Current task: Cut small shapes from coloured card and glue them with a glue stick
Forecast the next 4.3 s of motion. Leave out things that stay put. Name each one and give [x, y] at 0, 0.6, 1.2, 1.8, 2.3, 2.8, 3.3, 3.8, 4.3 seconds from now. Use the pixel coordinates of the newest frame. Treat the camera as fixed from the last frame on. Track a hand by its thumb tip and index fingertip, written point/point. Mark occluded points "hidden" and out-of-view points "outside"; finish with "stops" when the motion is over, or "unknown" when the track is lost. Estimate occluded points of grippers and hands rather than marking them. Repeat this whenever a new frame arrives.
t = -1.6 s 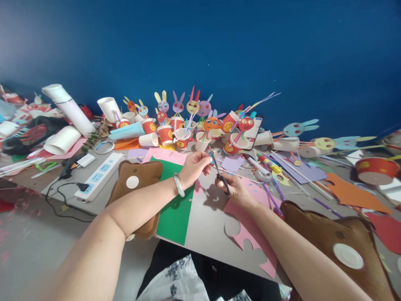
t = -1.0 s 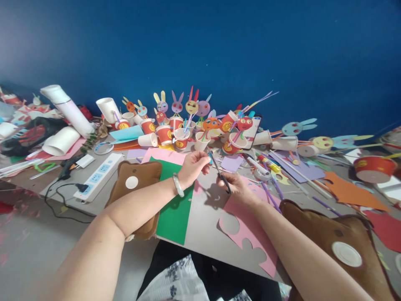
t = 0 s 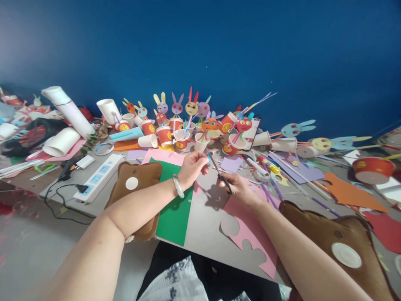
black-handled scissors: [220, 174] [223, 171] [227, 168] [220, 172] [216, 175] [215, 175] [215, 174] [215, 174] [221, 170]
right hand: [215, 182]/[221, 189] [221, 180]/[225, 186] [224, 173]/[222, 184] [217, 179]/[217, 186] [214, 183]/[215, 189] [214, 183]/[217, 190] [214, 183]/[215, 190] [215, 183]/[218, 190] [214, 176]/[219, 186]

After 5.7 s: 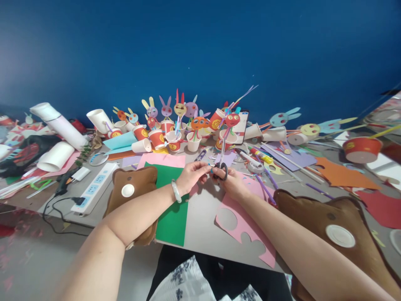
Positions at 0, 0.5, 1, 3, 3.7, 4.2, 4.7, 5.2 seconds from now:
black-handled scissors: [222, 161] [223, 162] [220, 163] [213, 159] [209, 163] stops
small blue card shape: [211, 168] [210, 170] [209, 169] [206, 168] [207, 169] [208, 169] [204, 165] [206, 167]
left hand: [214, 166]/[211, 170] [214, 169]/[209, 172] [208, 162]/[207, 170] [212, 167]/[204, 171] [210, 170]/[206, 171] [209, 170]/[207, 171] [205, 165]/[203, 168] [206, 169]/[205, 169]
right hand: [212, 168]/[213, 175] [212, 169]/[214, 175] [210, 172]/[213, 175] [215, 168]/[215, 165] [214, 169]/[214, 170] [210, 174]/[212, 179] [213, 172]/[213, 176] [211, 170]/[214, 174]

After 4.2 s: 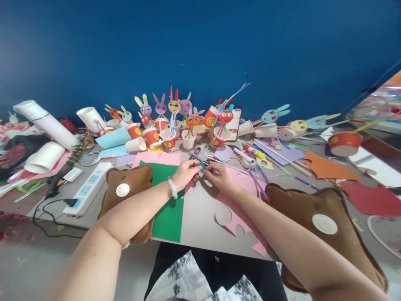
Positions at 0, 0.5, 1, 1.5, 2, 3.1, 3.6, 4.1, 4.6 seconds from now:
small blue card shape: [202, 166] [198, 162] [201, 163] [201, 164] [202, 164] [188, 153] [189, 154] [191, 155] [193, 157]
small blue card shape: hidden [204, 166] [206, 163] [205, 165] [204, 166] [189, 154] [190, 155] [192, 156] [194, 157]
left hand: [204, 167]/[202, 168] [199, 162]/[197, 164] [201, 166]/[199, 166] [203, 167]/[200, 167] [204, 167]/[201, 169] [192, 153]/[189, 157] [194, 154]/[190, 158] [196, 154]/[191, 160] [197, 157]/[194, 162]

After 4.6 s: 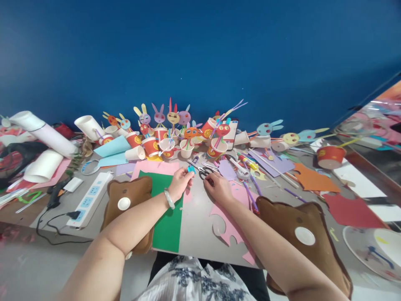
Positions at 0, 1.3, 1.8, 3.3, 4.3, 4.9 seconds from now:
small blue card shape: [191, 170] [192, 167] [181, 201] [184, 192] [176, 167] [173, 164]
small blue card shape: [192, 171] [195, 168] [182, 202] [185, 192] [180, 167] [176, 165]
left hand: [195, 171]/[192, 174] [197, 172]/[191, 176] [182, 205]/[178, 206] [182, 192]/[181, 193] [178, 169]/[178, 169] [176, 165]/[173, 168]
right hand: [206, 180]/[206, 181] [202, 190]/[204, 189] [205, 205]/[205, 207] [197, 212]/[193, 203] [193, 213]/[195, 206] [191, 220]/[189, 202]

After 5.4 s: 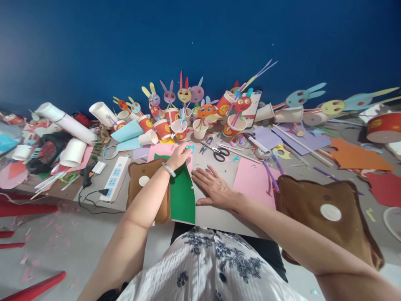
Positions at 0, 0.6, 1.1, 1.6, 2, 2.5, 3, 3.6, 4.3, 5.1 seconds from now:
small blue card shape: [189, 147] [190, 149] [201, 155] [202, 167] [203, 168] [202, 168] [201, 165] [201, 163] [198, 160] hidden
small blue card shape: [192, 148] [193, 149] [204, 156] [204, 168] [204, 170] stops
left hand: [193, 148]/[191, 151] [192, 150]/[192, 151] [203, 156]/[202, 156] [202, 169]/[199, 169] [202, 171]/[198, 171] [202, 170]/[200, 166] [201, 167]/[200, 164] [202, 165]/[200, 163] [201, 163]/[200, 162] [200, 172]/[200, 168]
right hand: [197, 204]/[192, 178] [205, 207]/[197, 180] [208, 206]/[199, 179] [208, 206]/[200, 182] [209, 206]/[200, 182] [207, 202]/[201, 176] [205, 201]/[200, 175] [206, 202]/[201, 178] [205, 195]/[201, 175] [206, 192]/[204, 178]

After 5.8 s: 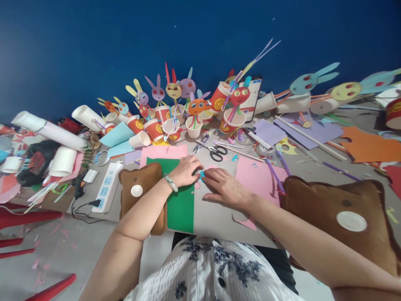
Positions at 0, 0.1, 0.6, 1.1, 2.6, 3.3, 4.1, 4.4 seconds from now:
small blue card shape: hidden hidden [192, 159] [194, 161] [197, 170] [198, 169] [196, 165] [196, 161]
small blue card shape: [202, 176] [202, 176] [202, 176] [202, 176] [202, 176] [199, 173] [196, 171] [198, 165]
left hand: [200, 174]/[203, 169] [197, 170]/[200, 164] [189, 164]/[192, 158] [189, 164]/[192, 159] [194, 169]/[198, 167] [198, 170]/[198, 170] [194, 164]/[195, 163] [192, 164]/[195, 161]
right hand: [204, 198]/[201, 181] [204, 197]/[202, 181] [204, 199]/[199, 179] [199, 195]/[197, 173] [204, 180]/[201, 174] [203, 195]/[197, 190] [200, 170]/[199, 171] [197, 170]/[199, 171]

